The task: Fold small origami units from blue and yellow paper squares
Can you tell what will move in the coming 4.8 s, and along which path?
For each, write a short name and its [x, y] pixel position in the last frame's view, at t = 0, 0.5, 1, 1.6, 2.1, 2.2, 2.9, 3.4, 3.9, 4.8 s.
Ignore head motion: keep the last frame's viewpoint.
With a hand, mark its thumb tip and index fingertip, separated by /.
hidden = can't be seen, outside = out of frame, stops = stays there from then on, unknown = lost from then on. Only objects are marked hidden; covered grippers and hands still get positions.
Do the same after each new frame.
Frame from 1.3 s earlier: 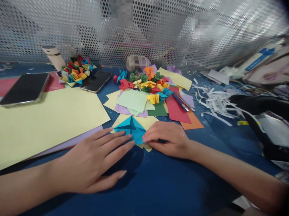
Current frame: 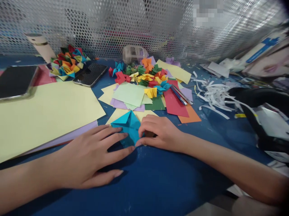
left hand: [120, 168]/[134, 151] [120, 171]/[133, 152] [121, 170]/[134, 150] [117, 167]/[127, 151] [120, 173]/[133, 152] [121, 175]/[133, 152] [119, 162]/[129, 144] [121, 164]/[132, 131] [120, 164]/[130, 134] [118, 162]/[131, 146]
right hand: [135, 147]/[141, 139] [138, 146]/[145, 135] [141, 150]/[138, 141] [141, 143]/[140, 142] [139, 142]/[133, 122] [140, 143]/[134, 126] [140, 141]/[139, 140] [139, 149]/[141, 147] [140, 146]/[142, 145] [137, 140]/[139, 140]

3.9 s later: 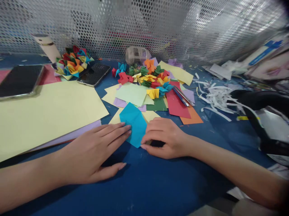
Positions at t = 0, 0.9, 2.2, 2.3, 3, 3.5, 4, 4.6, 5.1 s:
blue folded origami paper: [134, 124] [133, 123] [134, 124] [134, 124] [134, 123] [135, 125] [136, 125] [137, 125] [137, 118]
left hand: [123, 163]/[133, 134] [121, 161]/[133, 145] [121, 161]/[134, 145] [121, 162]/[134, 145] [120, 157]/[133, 135] [119, 160]/[130, 149] [121, 159]/[134, 148] [121, 166]/[139, 149] [121, 156]/[133, 137]
right hand: [142, 145]/[144, 145] [140, 140]/[141, 140] [143, 154]/[142, 148] [143, 154]/[147, 149] [140, 145]/[141, 139] [141, 141]/[141, 137] [140, 140]/[141, 132] [154, 121]/[142, 120] [145, 130]/[144, 131]

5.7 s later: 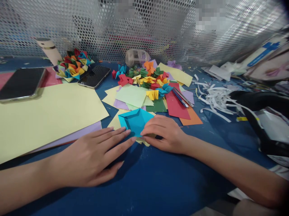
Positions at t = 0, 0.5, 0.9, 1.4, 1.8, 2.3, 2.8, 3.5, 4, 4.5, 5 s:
left hand: [120, 160]/[134, 142] [120, 161]/[132, 146] [118, 161]/[136, 148] [120, 161]/[133, 146] [120, 160]/[134, 146] [120, 160]/[133, 146] [120, 160]/[132, 148] [121, 159]/[129, 146] [121, 159]/[133, 146] [122, 159]/[131, 146] [120, 160]/[130, 144]
right hand: [143, 136]/[142, 136] [141, 146]/[142, 143] [140, 142]/[143, 140] [138, 141]/[143, 139] [139, 140]/[143, 137] [143, 152]/[138, 147] [144, 144]/[158, 145] [142, 142]/[144, 140] [139, 136]/[140, 133] [139, 137]/[139, 131] [140, 146]/[136, 139]

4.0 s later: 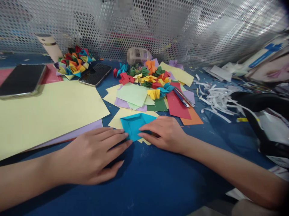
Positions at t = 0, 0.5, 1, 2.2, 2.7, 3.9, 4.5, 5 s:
right hand: [140, 135]/[140, 132] [140, 136]/[140, 130] [141, 145]/[137, 138] [151, 160]/[140, 152] [152, 165]/[143, 154] [146, 137]/[141, 137] [142, 133]/[139, 130] [147, 150]/[144, 148]

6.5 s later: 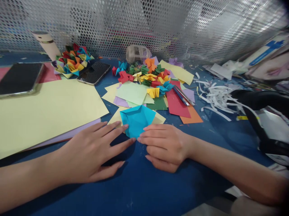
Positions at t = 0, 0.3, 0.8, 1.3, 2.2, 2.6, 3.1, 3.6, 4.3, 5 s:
left hand: [121, 159]/[133, 142] [121, 159]/[130, 139] [121, 159]/[130, 138] [122, 158]/[128, 139] [121, 158]/[133, 144] [120, 158]/[130, 135] [121, 157]/[130, 139] [121, 158]/[130, 141] [119, 158]/[131, 142] [122, 157]/[131, 138]
right hand: [146, 156]/[150, 153] [147, 157]/[150, 154] [146, 156]/[146, 152] [148, 156]/[149, 151] [150, 156]/[157, 155] [141, 143]/[148, 142] [144, 129]/[144, 134] [139, 130]/[137, 129] [137, 133]/[137, 129] [138, 139]/[136, 135]

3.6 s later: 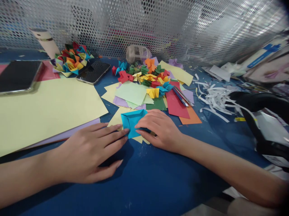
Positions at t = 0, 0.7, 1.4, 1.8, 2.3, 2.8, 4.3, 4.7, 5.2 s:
right hand: [138, 131]/[136, 129] [136, 133]/[136, 129] [137, 139]/[135, 136] [138, 138]/[135, 135] [156, 118]/[143, 116] [139, 133]/[138, 126] [132, 131]/[135, 131] [137, 126]/[141, 129] [139, 140]/[135, 136]

